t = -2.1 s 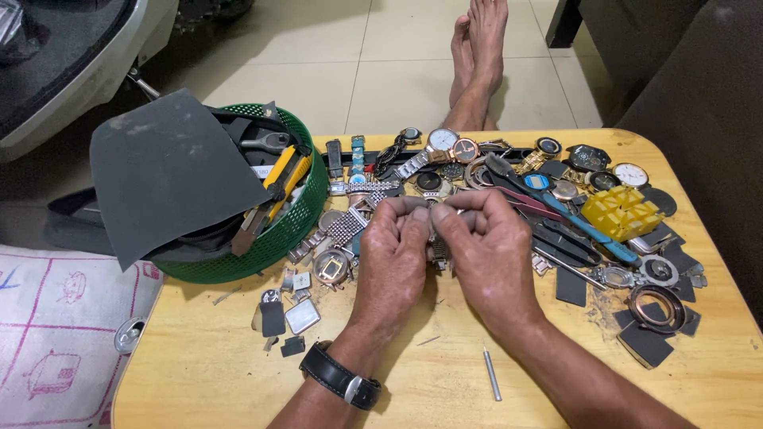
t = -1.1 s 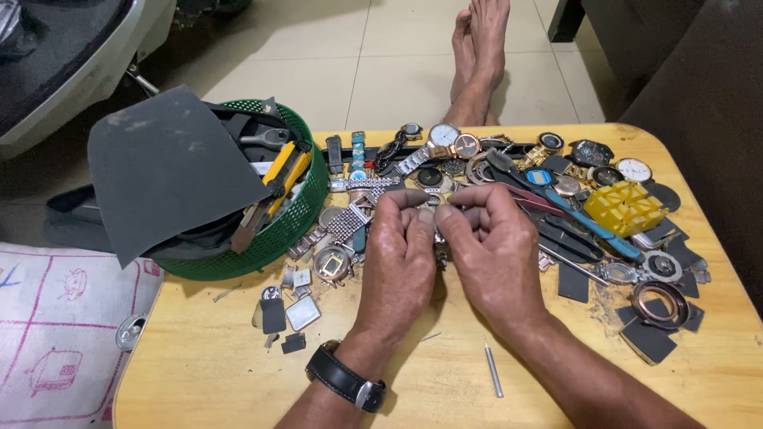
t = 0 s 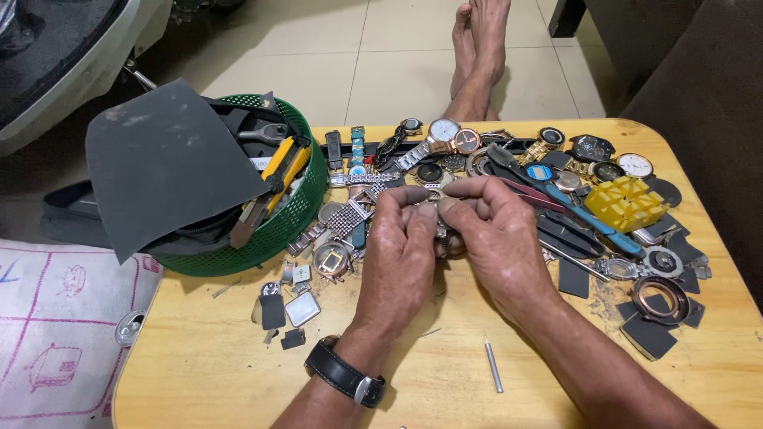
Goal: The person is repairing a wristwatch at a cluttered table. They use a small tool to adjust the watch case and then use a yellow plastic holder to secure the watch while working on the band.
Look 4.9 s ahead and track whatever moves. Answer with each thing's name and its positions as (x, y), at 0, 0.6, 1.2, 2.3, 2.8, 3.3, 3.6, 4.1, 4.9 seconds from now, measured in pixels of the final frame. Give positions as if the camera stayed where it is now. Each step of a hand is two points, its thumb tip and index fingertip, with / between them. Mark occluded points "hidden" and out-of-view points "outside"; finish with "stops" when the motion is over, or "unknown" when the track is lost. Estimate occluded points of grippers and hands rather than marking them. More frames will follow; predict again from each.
silver metal-band wristwatch: (440, 224) (457, 207) (441, 212) (436, 222) stops
left hand: (426, 210)/(432, 194) (441, 214)/(444, 217) (424, 207)/(436, 189) (423, 205)/(434, 223) (423, 207)/(438, 225) (424, 208)/(439, 225) (424, 206)/(439, 225) (416, 205)/(436, 222) (422, 212)/(442, 230)
right hand: (439, 205)/(444, 190) (476, 180)/(480, 172) (449, 198)/(449, 182) (444, 211)/(443, 197) (445, 208)/(449, 193) (438, 216)/(447, 198) (442, 209)/(446, 196) (442, 203)/(443, 197) (446, 201)/(444, 193)

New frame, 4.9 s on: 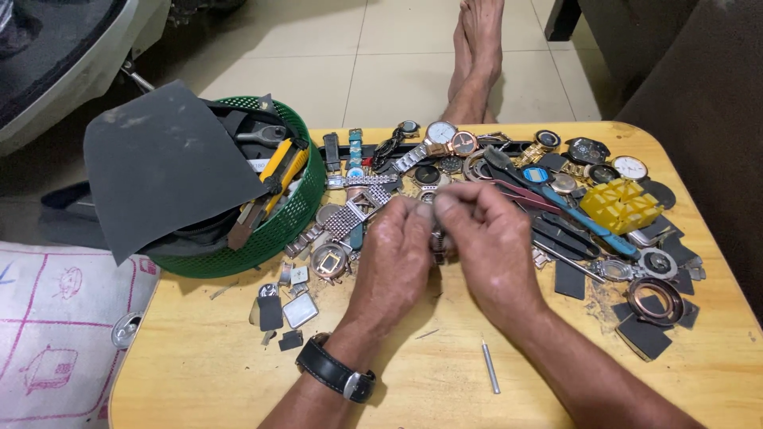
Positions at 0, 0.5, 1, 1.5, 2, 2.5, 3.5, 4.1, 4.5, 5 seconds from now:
left hand: (420, 212)/(440, 229) (431, 213)/(454, 231) (422, 207)/(441, 222) (423, 210)/(435, 227) (428, 213)/(437, 229) (431, 217)/(443, 233) (432, 217)/(441, 227) (428, 202)/(443, 229) (420, 205)/(438, 220) (415, 197)/(430, 213)
right hand: (444, 201)/(442, 193) (446, 196)/(449, 192) (445, 208)/(453, 194) (446, 209)/(450, 197) (448, 199)/(455, 189) (447, 196)/(454, 182) (450, 204)/(452, 191) (445, 204)/(447, 192) (437, 208)/(441, 197) (435, 207)/(439, 197)

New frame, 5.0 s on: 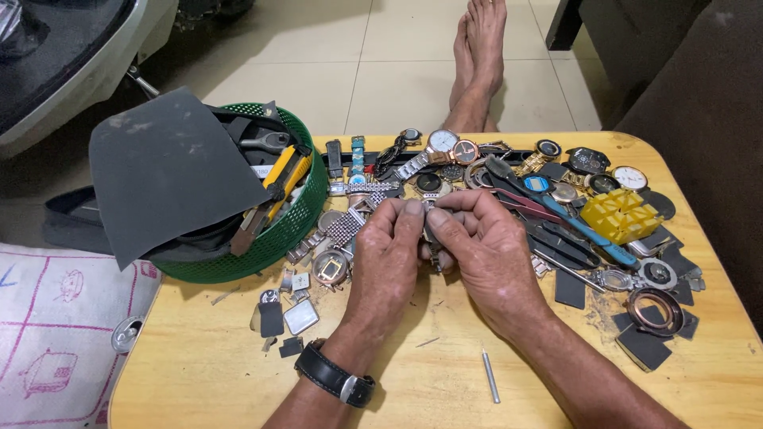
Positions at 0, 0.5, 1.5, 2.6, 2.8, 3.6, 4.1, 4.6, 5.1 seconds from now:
left hand: (415, 204)/(430, 221) (414, 200)/(432, 228) (413, 208)/(431, 227) (423, 213)/(443, 234) stops
right hand: (435, 215)/(439, 204) (435, 207)/(442, 201) (443, 204)/(445, 200) (449, 206)/(450, 198) (448, 208)/(449, 199) (447, 203)/(448, 198) stops

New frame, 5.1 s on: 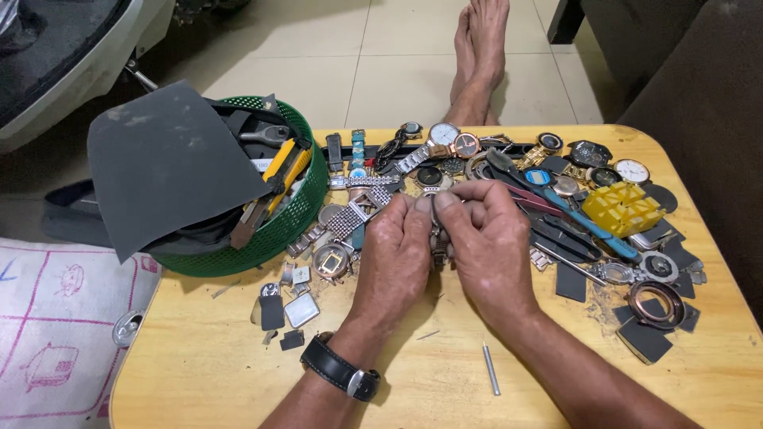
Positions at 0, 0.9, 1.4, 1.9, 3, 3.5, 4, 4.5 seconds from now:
silver metal-band wristwatch: (436, 224) (434, 222) (444, 223) (448, 225) (445, 225) (449, 225) (454, 227) (456, 227)
left hand: (428, 204)/(446, 228) (418, 199)/(438, 224) (433, 211)/(449, 235) (435, 215)/(448, 234) (430, 211)/(441, 226) (434, 213)/(451, 227) (438, 216)/(449, 233) (445, 217)/(449, 236)
right hand: (445, 198)/(448, 190) (440, 201)/(445, 194) (453, 194)/(457, 187) (459, 191)/(462, 184) (454, 204)/(455, 194) (458, 193)/(458, 186) (463, 194)/(463, 185) (464, 200)/(464, 191)

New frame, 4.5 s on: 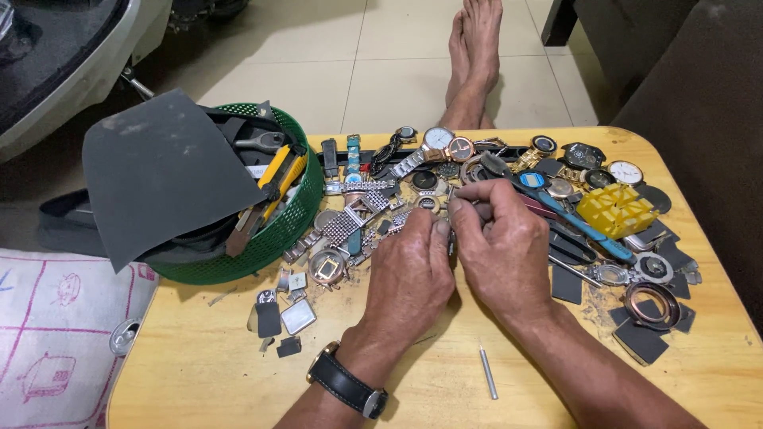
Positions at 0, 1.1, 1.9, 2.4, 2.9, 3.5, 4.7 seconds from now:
silver metal-band wristwatch: (452, 232) (448, 231) (439, 227) (435, 226) (433, 225) (429, 224) (428, 221)
left hand: (441, 222)/(445, 241) (438, 222)/(445, 240) (417, 214)/(435, 232) (416, 214)/(434, 226) (415, 210)/(433, 224) stops
right hand: (460, 205)/(459, 196) (456, 202)/(457, 194) (452, 197)/(455, 188) (446, 204)/(447, 196) (444, 206)/(443, 199) (440, 213)/(439, 204) (435, 216)/(432, 200)

